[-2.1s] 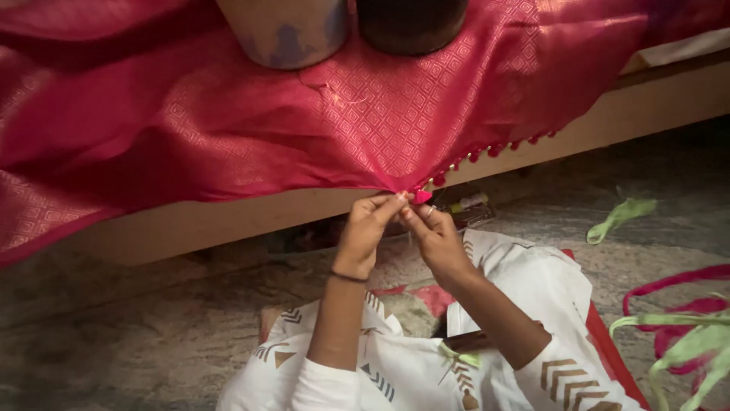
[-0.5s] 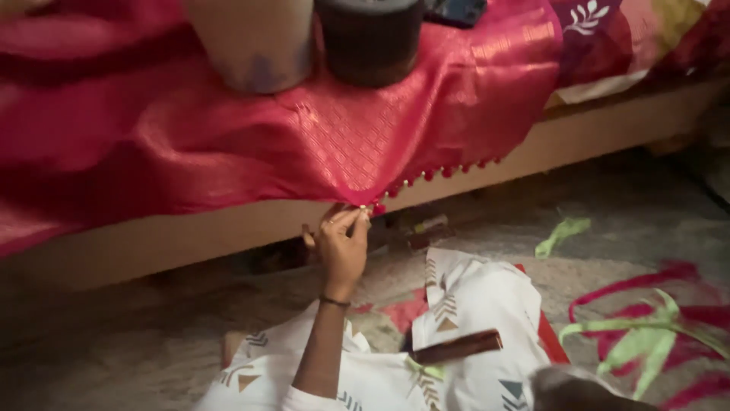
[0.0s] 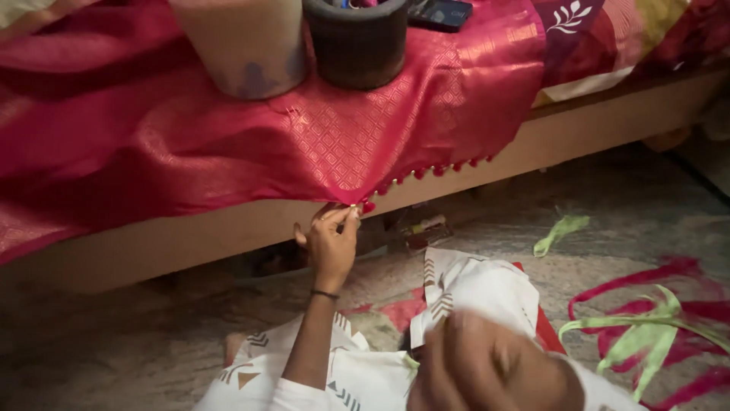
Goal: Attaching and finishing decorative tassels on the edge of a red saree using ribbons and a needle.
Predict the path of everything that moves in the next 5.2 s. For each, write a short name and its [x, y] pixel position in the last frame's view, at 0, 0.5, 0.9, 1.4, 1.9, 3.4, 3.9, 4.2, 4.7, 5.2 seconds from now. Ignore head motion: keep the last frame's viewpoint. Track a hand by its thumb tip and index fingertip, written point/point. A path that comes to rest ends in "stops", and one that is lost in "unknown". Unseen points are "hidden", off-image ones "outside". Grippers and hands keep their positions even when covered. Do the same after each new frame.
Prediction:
right hand: [485, 401]/[466, 398] [574, 312]/[563, 315] [470, 366]/[457, 370] [448, 292]/[439, 288] [420, 268]/[423, 275] [343, 207]/[334, 200] [373, 219]/[369, 214] [383, 219]/[369, 212] [335, 212]/[330, 201] [369, 218]/[362, 208]

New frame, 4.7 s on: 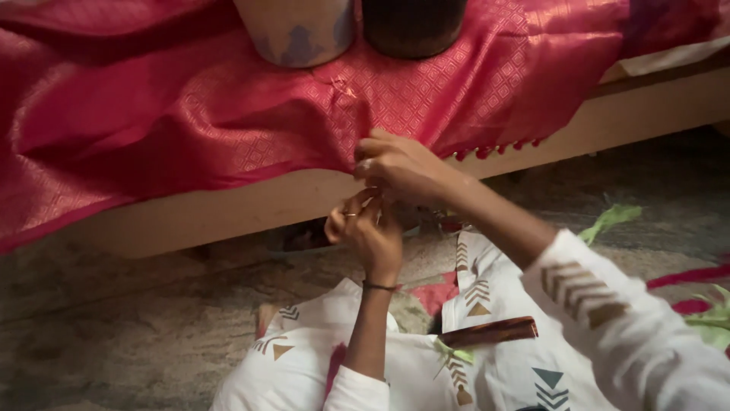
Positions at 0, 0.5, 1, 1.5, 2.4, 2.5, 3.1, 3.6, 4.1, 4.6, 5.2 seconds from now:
left hand: [389, 199]/[384, 193] [389, 199]/[393, 199] [390, 198]/[387, 192] [390, 200]/[394, 200] [393, 193]/[394, 199] [393, 192]/[392, 195] [389, 189]/[389, 182] [394, 188]/[392, 186] [396, 187]/[397, 188] [380, 183]/[377, 187] [376, 178]/[374, 186]
right hand: [376, 194]/[372, 182] [410, 202]/[404, 191] [373, 188]/[376, 183] [401, 205]/[397, 195] [404, 184]/[400, 186] [404, 185]/[399, 186] [411, 182]/[405, 185] [408, 189]/[408, 183] [406, 195]/[406, 189] [412, 193]/[411, 191] [415, 189]/[413, 190]

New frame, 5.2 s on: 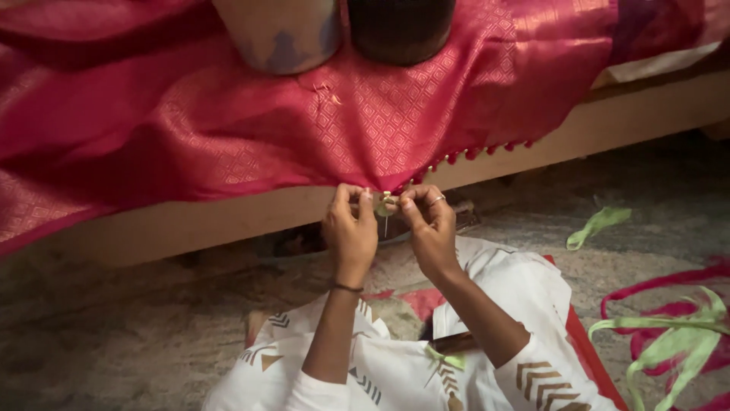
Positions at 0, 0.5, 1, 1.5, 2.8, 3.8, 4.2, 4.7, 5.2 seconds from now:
black-handled scissors: hidden hidden hidden hidden hidden hidden hidden [489, 285] [457, 265]
light green thread tuft: [382, 209] [393, 212] [390, 214] [389, 214] [402, 208] [386, 205] [384, 210] [380, 208] [377, 210]
left hand: [366, 189]/[364, 197] [389, 200]/[388, 196] [383, 197]/[378, 197] [381, 192]/[380, 190] [377, 185]/[387, 200] [375, 205]/[379, 206] [366, 210]/[370, 209] stops
right hand: [406, 200]/[404, 201] [403, 195]/[400, 193] [396, 192]/[391, 183] [395, 204]/[394, 195] [411, 182]/[413, 183] [478, 398]/[476, 392] unknown

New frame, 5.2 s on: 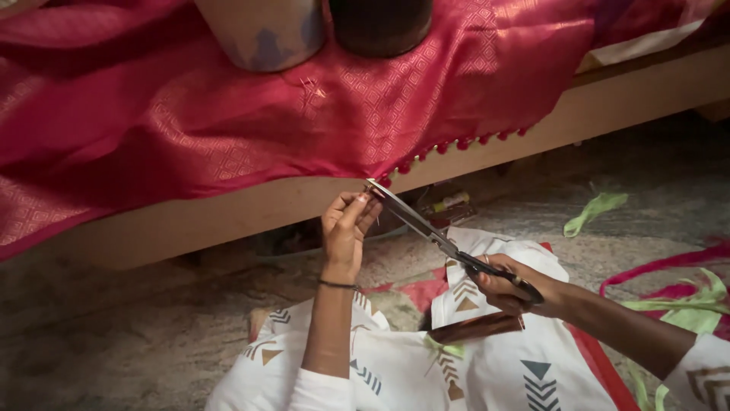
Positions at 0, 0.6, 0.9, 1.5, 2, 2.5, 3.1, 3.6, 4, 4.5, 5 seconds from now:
black-handled scissors: [448, 247] [447, 244] [468, 233] [500, 213] [470, 193] [468, 195] [468, 204] [505, 303] outside hidden hidden
light green thread tuft: [368, 195] [372, 193] [374, 188] [382, 198] [376, 204] [379, 203] [380, 206] [364, 237] [369, 245] [374, 248] [420, 356]
left hand: [360, 199]/[362, 199] [362, 195]/[362, 196] [357, 181]/[360, 179] [378, 200]/[389, 200] [376, 210]/[385, 213] [377, 210]/[386, 211] [376, 208]/[382, 207] [360, 233]/[370, 234] [362, 238]/[370, 236] [355, 238]/[358, 236] [353, 223]/[349, 225]
right hand: [483, 275]/[493, 289] [473, 275]/[485, 285] [496, 268]/[506, 277] [514, 255]/[540, 236] [491, 238]/[499, 208] [491, 240]/[509, 215] [494, 245]/[496, 218] [513, 332]/[517, 320] outside/[508, 408] [388, 280]/[388, 286] [442, 390]/[449, 388]

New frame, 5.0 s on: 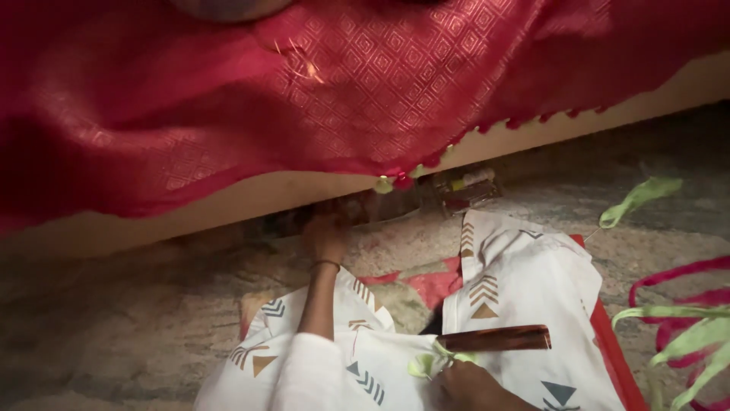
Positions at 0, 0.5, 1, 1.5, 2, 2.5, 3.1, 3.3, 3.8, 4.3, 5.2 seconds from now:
red saree with gold pattern: [302, 99] [311, 97] [301, 112] [314, 113] [316, 115] [312, 113] [318, 120] [327, 137] [324, 123] [334, 127] [307, 258]
brown comb: [495, 339] [495, 339] [495, 339] [495, 339] [495, 339] [495, 339] [495, 339] [495, 339] [495, 339] [495, 339] [518, 321]
light green thread tuft: [422, 365] [438, 406] stops
left hand: [351, 210]/[347, 212] [388, 185]/[390, 179] [384, 187]/[385, 182] [376, 189]/[384, 180] [391, 183]/[394, 179] [409, 180]/[410, 183] [423, 185]/[429, 175] [378, 197]/[432, 158] [341, 189]/[392, 161] [421, 178]/[420, 169] [385, 255]/[394, 231]
right hand: [443, 394]/[450, 392] [520, 140]/[503, 140] [579, 123]/[568, 115] [583, 120]/[574, 113] [582, 122]/[570, 114] [585, 118]/[576, 114] [584, 124]/[576, 119] [587, 123]/[579, 117] [562, 121]/[548, 128] [448, 167]/[451, 155] [535, 320]/[529, 310]

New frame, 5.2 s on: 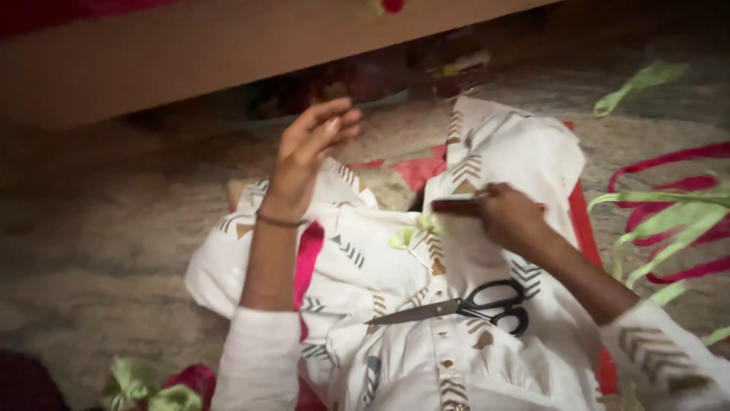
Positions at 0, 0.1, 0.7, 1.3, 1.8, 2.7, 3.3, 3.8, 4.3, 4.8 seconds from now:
brown comb: [470, 208] [494, 186] [515, 210] [515, 210] [515, 210] [515, 210] [555, 213] [583, 215] hidden hidden
pink thread bundle: [306, 268] [306, 268] [306, 268] [280, 267] [282, 286] [304, 255] [416, 210] [584, 97] [531, 210] [510, 209]
left hand: [328, 123]/[342, 103] [296, 154]/[306, 136] [240, 175]/[250, 160] [251, 261]/[256, 252] [262, 269]/[267, 266] [285, 236]/[292, 239] [402, 203]/[410, 192] [585, 84]/[598, 82] [492, 232]/[497, 235] [469, 229]/[475, 231]
right hand: [490, 212]/[486, 203] [512, 207]/[514, 199] [316, 347]/[312, 344] [293, 277]/[279, 275] [296, 261]/[280, 259] [361, 194]/[355, 180] [427, 170]/[421, 167] [562, 240]/[566, 235] [559, 214]/[556, 212] [555, 200]/[552, 199]

